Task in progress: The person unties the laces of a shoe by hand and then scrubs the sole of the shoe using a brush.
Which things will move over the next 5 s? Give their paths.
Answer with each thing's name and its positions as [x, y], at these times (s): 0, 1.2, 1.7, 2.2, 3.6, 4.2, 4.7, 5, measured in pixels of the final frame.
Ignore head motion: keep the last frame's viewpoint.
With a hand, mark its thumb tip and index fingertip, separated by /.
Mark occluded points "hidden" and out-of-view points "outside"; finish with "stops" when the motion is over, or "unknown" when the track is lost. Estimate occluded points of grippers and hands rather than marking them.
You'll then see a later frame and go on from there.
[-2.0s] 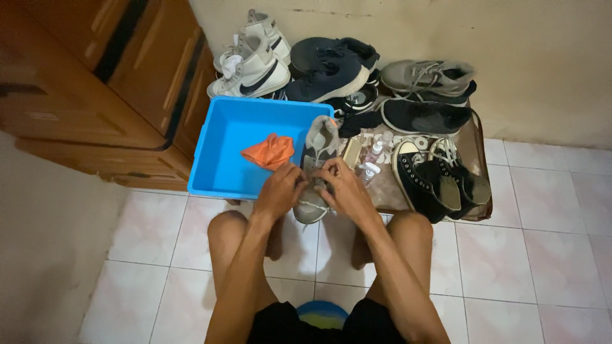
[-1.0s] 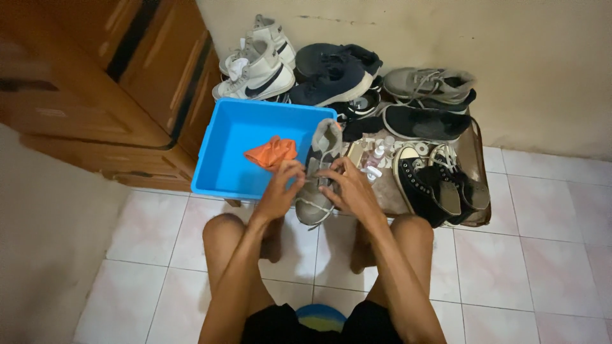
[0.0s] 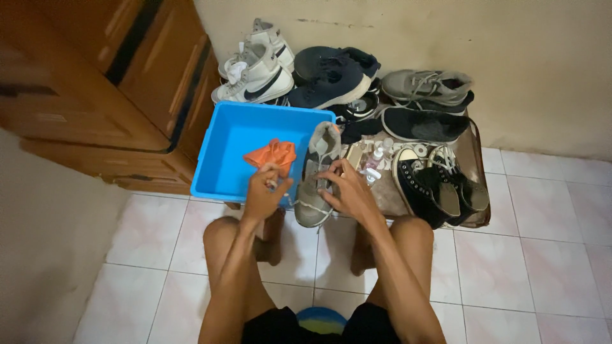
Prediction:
off-white shoelace: [302, 201] [348, 189] [345, 187] [353, 188] [341, 178] [344, 187] [346, 181] [336, 186]
left hand: [293, 179]/[271, 191] [347, 201]/[343, 206] [312, 167]/[318, 183] [356, 213]/[354, 205] [346, 185]/[345, 172] [341, 184]/[347, 178] [346, 187]/[347, 175] [347, 184]/[346, 177]
right hand: [320, 193]/[317, 179] [353, 206]/[361, 168] [357, 194]/[362, 194] [352, 193]/[354, 192] [345, 193]/[344, 191] [365, 176]/[348, 176] [352, 178]/[350, 160] [364, 175]/[364, 165]

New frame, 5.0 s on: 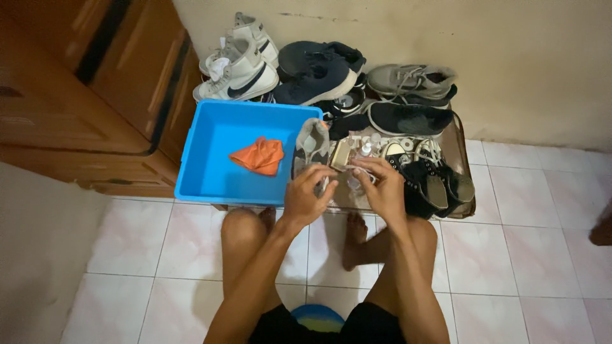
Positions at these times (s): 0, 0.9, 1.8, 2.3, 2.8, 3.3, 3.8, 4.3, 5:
grey sneaker with dark sole: [310, 161] [316, 170] [305, 132] [308, 148] [343, 126] [324, 136] [328, 135] [321, 136] [314, 132]
left hand: [337, 180]/[336, 173] [319, 183]/[302, 150] [286, 149]/[279, 139] [280, 139]/[279, 133] [325, 157]/[301, 108] [304, 164]/[293, 127] [337, 178]/[296, 124] [322, 158]/[292, 119] [308, 162]/[282, 116]
right hand: [353, 170]/[353, 161] [337, 170]/[319, 147] [313, 148]/[323, 151] [311, 191]/[339, 143] [355, 150]/[359, 136] [332, 174]/[328, 143] [340, 159]/[340, 160] [346, 163]/[350, 157] [347, 150]/[333, 161]

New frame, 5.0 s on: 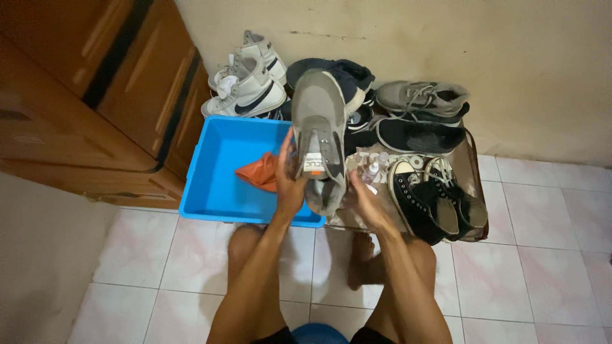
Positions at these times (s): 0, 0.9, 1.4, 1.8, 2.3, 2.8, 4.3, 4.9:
grey sneaker with dark sole: [318, 141] [303, 146] [299, 144] [312, 146] [357, 132] [332, 132] [327, 135] [315, 134]
left hand: [314, 170]/[289, 124] [317, 176]/[294, 138] [313, 167]/[290, 136] [319, 171]/[301, 137] [354, 234]/[331, 147] [351, 207]/[301, 170] [340, 197]/[294, 160] [334, 191]/[283, 155]
right hand: [353, 159]/[340, 170] [325, 196]/[354, 181] [341, 194]/[343, 169] [345, 178]/[344, 157] [370, 163]/[354, 157] [351, 160]/[337, 152] [343, 174]/[342, 146] [413, 161]/[411, 152]

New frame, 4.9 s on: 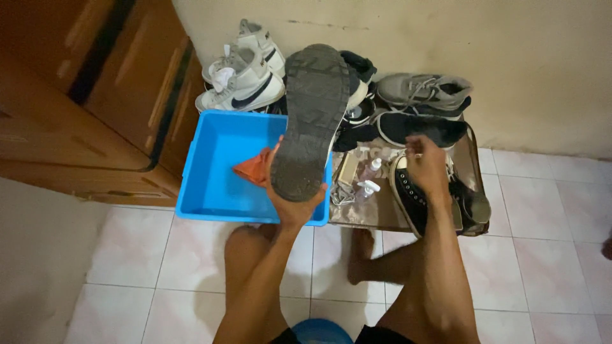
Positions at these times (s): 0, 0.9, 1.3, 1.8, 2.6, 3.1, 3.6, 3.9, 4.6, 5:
grey sneaker with dark sole: [310, 122] [312, 117] [312, 117] [316, 132] [339, 139] [345, 140] [319, 132] [318, 127] [315, 137] [317, 141]
clear spray bottle with white trigger: [365, 190] [365, 190] [356, 187] [369, 175] [378, 172] [380, 174] [387, 193] [354, 222] [327, 211] [327, 194]
left hand: [330, 181]/[277, 144] [326, 172]/[277, 135] [327, 172]/[279, 131] [320, 182]/[279, 137] [318, 190]/[279, 141] [325, 181]/[284, 141] [313, 170]/[272, 132] [305, 166]/[269, 129] [304, 172]/[274, 135] [306, 172]/[280, 134]
right hand: [409, 150]/[407, 141] [368, 199]/[364, 181] [363, 197]/[363, 187] [378, 172]/[379, 164] [396, 142]/[380, 133] [395, 151]/[384, 144] [381, 166]/[372, 160] [352, 190]/[339, 209] [332, 188]/[299, 190] [335, 168]/[307, 184]

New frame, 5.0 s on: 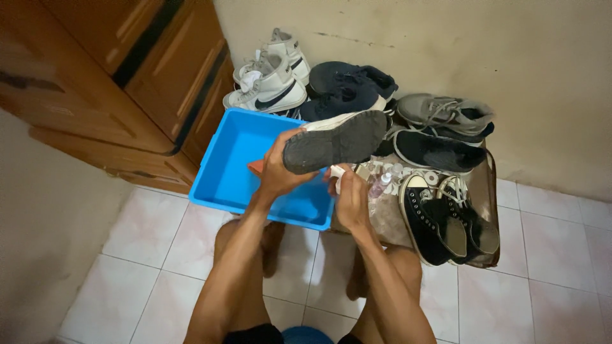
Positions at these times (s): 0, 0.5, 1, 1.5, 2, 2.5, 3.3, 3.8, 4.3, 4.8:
clear spray bottle with white trigger: [337, 183] [339, 182] [342, 179] [350, 175] [368, 171] [393, 168] [345, 185] [385, 176] [394, 202] [394, 200]
right hand: [349, 168]/[321, 181] [348, 166]/[332, 186] [354, 165]/[335, 185] [364, 164]/[346, 183] [382, 158]/[359, 173] [408, 157]/[385, 173] [357, 170]/[335, 183] [403, 164]/[378, 164] [391, 190]/[390, 185] [391, 196]/[397, 197]

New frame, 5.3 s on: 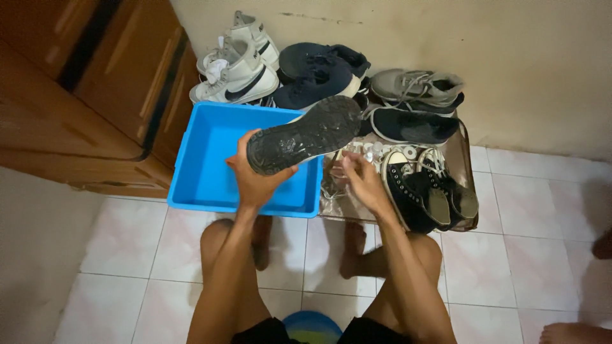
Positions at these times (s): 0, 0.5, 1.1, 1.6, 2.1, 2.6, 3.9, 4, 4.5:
grey sneaker with dark sole: [305, 135] [319, 130] [309, 125] [300, 125] [295, 123] [300, 128] [297, 139] [293, 141] [288, 150]
wooden scrub brush: [338, 165] [338, 165] [351, 154] [345, 158] [385, 129] [344, 104] [277, 165] [294, 141] [301, 116]
left hand: [295, 165]/[258, 130] [291, 172]/[275, 136] [287, 171]/[260, 137] [279, 171]/[253, 135] [278, 166]/[246, 133] [285, 165]/[258, 132] [277, 173]/[260, 144] [276, 176]/[256, 141] [274, 182]/[253, 146]
right hand: [343, 156]/[342, 157] [352, 150]/[349, 131] [348, 155]/[357, 154] [352, 170]/[359, 156] [404, 123]/[366, 118] [356, 118]/[354, 91] [282, 178]/[265, 171] [304, 150]/[294, 138] [310, 131]/[305, 117]

